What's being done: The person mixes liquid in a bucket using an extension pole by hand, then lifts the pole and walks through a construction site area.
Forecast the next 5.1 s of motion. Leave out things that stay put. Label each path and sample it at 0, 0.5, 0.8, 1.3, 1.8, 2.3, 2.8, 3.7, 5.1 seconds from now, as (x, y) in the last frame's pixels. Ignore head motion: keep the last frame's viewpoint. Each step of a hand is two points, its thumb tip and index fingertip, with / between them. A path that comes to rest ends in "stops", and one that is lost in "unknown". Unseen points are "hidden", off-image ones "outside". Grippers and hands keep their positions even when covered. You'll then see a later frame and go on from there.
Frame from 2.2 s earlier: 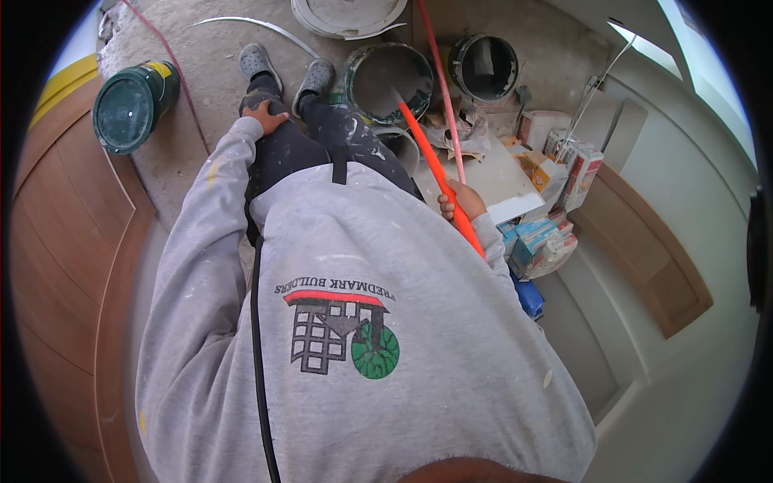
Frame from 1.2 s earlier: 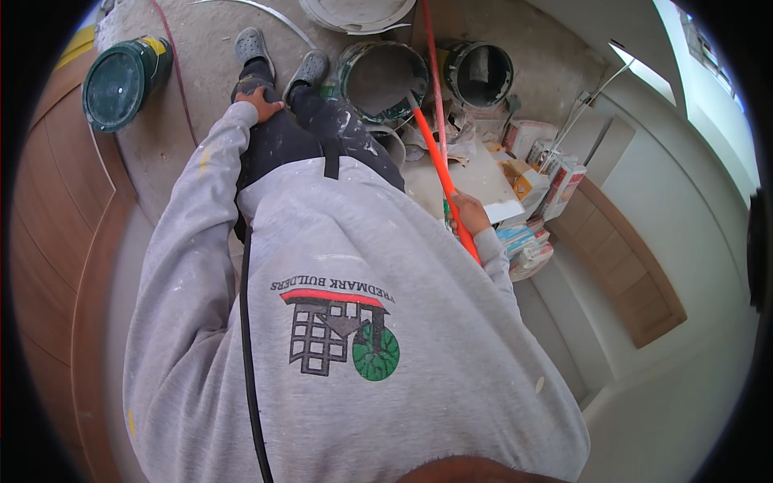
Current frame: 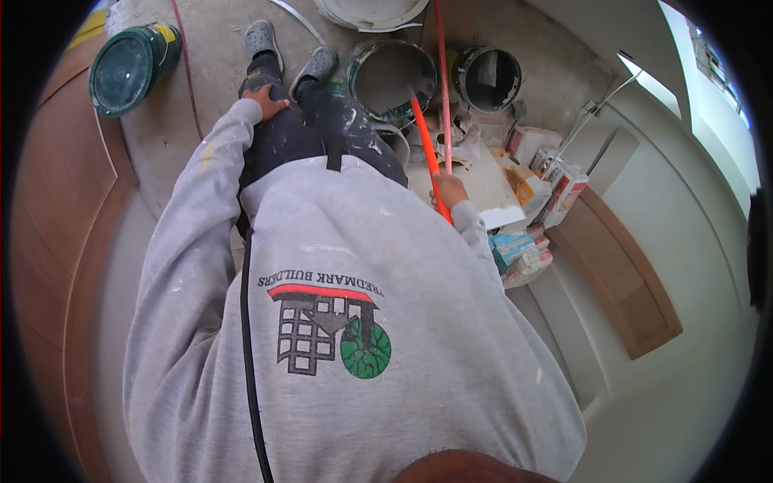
thick orange mixing pole: (429, 152) (428, 158) (429, 154) (406, 140) (399, 134) (384, 126) (389, 122) (368, 115) (395, 122)
right hand: (438, 176)/(434, 174) (438, 184)/(433, 181) (433, 169)/(427, 171) (407, 135)/(402, 140) (399, 126)/(393, 130) (381, 113)/(371, 113) (381, 110)/(372, 108) (367, 114)/(357, 111) (379, 165)/(371, 150)

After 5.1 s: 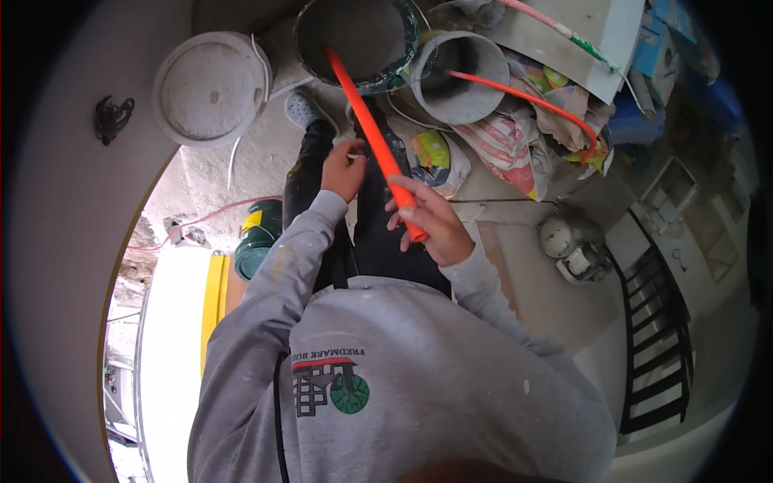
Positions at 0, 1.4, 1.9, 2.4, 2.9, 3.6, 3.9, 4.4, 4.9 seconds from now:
thick orange mixing pole: (372, 133) (400, 73) (380, 90) (407, 102) (424, 94) (388, 95) (437, 79) (479, 95) (548, 81)
left hand: (366, 155)/(360, 139) (403, 64)/(392, 64) (390, 82)/(381, 83) (411, 88)/(401, 88) (423, 81)/(415, 81) (392, 76)/(383, 77) (430, 65)/(420, 63) (467, 89)/(452, 89) (562, 108)/(551, 99)
right hand: (409, 205)/(400, 176) (426, 169)/(452, 163) (410, 173)/(429, 171) (436, 173)/(455, 169) (438, 167)/(456, 167) (420, 181)/(433, 179) (456, 146)/(474, 146) (570, 177)/(577, 160) (730, 253)/(707, 240)

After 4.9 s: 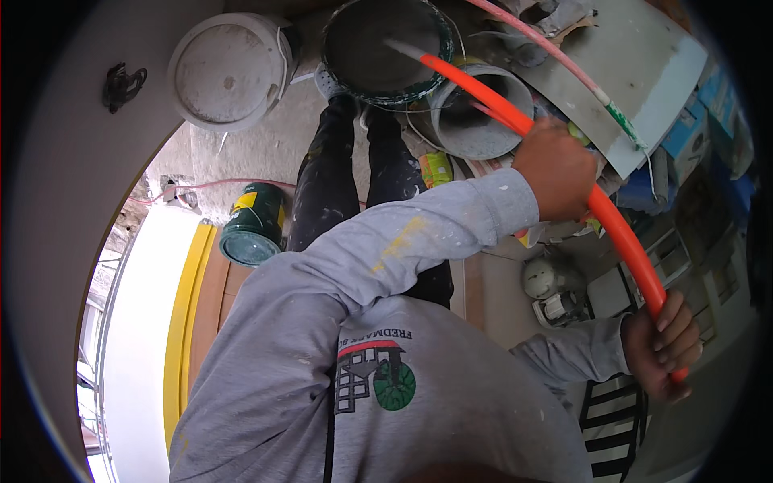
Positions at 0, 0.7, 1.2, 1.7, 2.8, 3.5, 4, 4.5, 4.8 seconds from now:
thick orange mixing pole: (568, 167) (536, 165) (547, 156) (542, 131) (460, 105) (422, 143) (437, 141) (454, 137) (417, 150)
left hand: (573, 194)/(565, 182) (520, 165)/(515, 157) (532, 153)/(522, 142) (527, 131)/(518, 121) (453, 96)/(450, 85) (428, 120)/(421, 116) (437, 121)/(432, 116) (450, 116)/(446, 111) (424, 126)/(418, 123)
right hand: (681, 391)/(666, 368) (674, 326)/(651, 316) (702, 330)/(679, 318) (729, 311)/(705, 301) (480, 193)/(485, 187) (437, 233)/(447, 222) (447, 240)/(466, 235) (457, 242)/(471, 236) (431, 246)/(450, 240)

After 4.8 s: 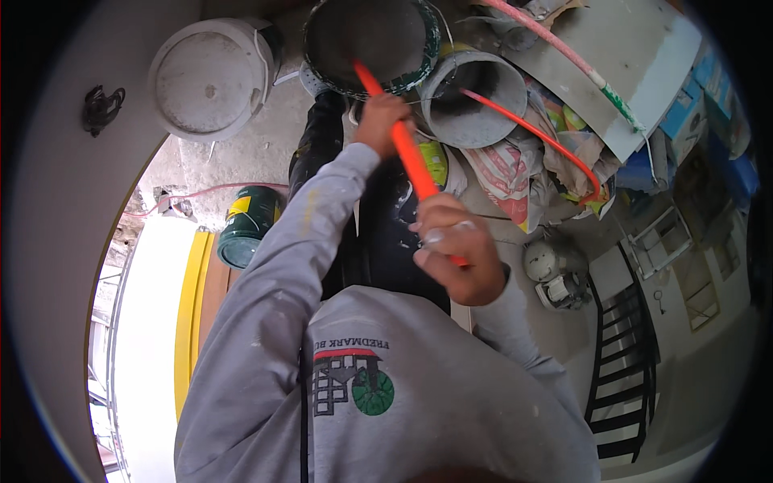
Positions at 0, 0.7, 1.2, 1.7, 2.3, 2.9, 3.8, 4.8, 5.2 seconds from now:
thick orange mixing pole: (407, 147) (411, 111) (386, 130) (556, 156) (561, 151) (545, 139) (496, 127) (481, 109) (462, 98)
left hand: (413, 120)/(407, 117) (420, 84)/(411, 80) (399, 100)/(391, 96) (560, 176)/(552, 164) (563, 169)/(554, 157) (527, 148)/(517, 137) (480, 114)/(471, 103) (474, 93)/(462, 86) (454, 81)/(444, 72)
right hand: (428, 251)/(448, 244) (429, 237)/(446, 230) (407, 250)/(416, 239) (669, 395)/(655, 366) (693, 368)/(677, 348) (710, 335)/(683, 316) (606, 299)/(586, 275) (553, 276)/(553, 248) (522, 252)/(527, 227)

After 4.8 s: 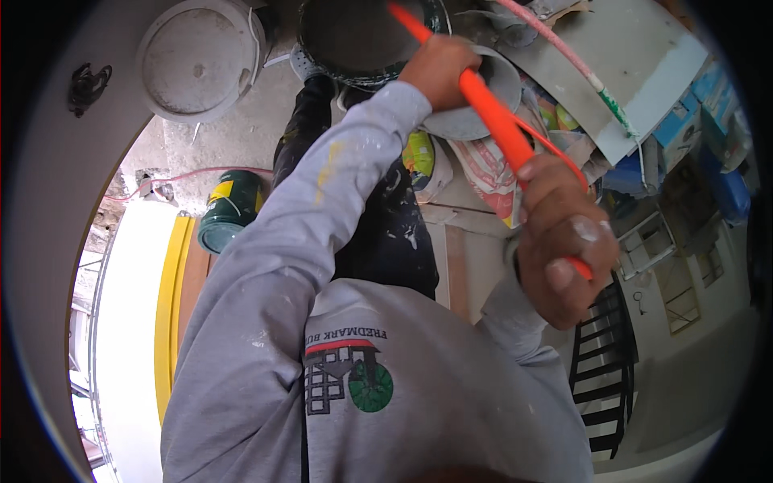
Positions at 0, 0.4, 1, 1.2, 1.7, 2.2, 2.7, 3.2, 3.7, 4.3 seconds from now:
thick orange mixing pole: (486, 103) (467, 89) (414, 120) (417, 99) (433, 105) (420, 120) (433, 135) (439, 124) (446, 109) (421, 123)
left hand: (475, 87)/(463, 78) (455, 72)/(446, 63) (417, 99)/(406, 92) (415, 71)/(401, 67) (434, 76)/(423, 69) (428, 95)/(420, 88) (435, 114)/(428, 107) (438, 100)/(430, 93) (441, 83)/(433, 77) (421, 93)/(411, 88)
right hand: (556, 276)/(554, 248) (525, 250)/(529, 225) (467, 256)/(479, 239) (460, 254)/(476, 236) (463, 257)/(477, 237) (459, 245)/(472, 228) (476, 256)/(487, 238) (455, 242)/(473, 227) (451, 230)/(472, 220) (438, 240)/(454, 229)

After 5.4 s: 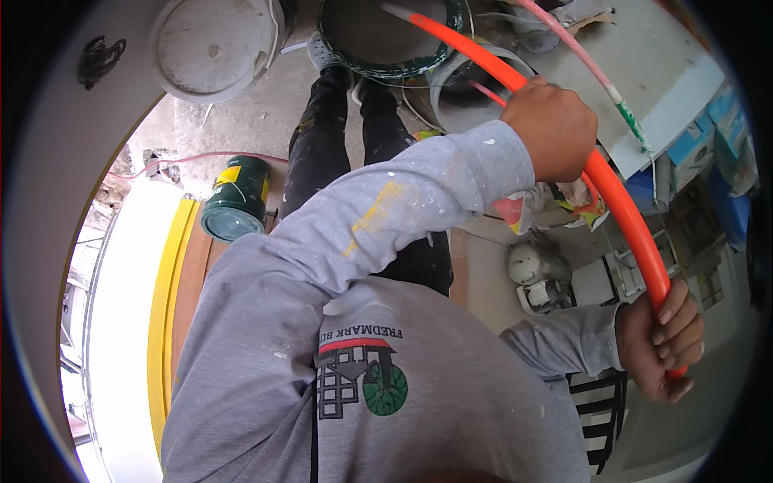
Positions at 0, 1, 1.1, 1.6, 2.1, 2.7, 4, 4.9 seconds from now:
thick orange mixing pole: (577, 142) (649, 82) (624, 67) (442, 20) (583, 58) (433, 130) (398, 114) (427, 93)
left hand: (561, 153)/(557, 141) (567, 47)/(555, 38) (571, 29)/(559, 19) (548, 28)/(536, 13) (547, 64)/(540, 56) (433, 107)/(425, 101) (411, 78)/(401, 76) (429, 70)/(419, 66)

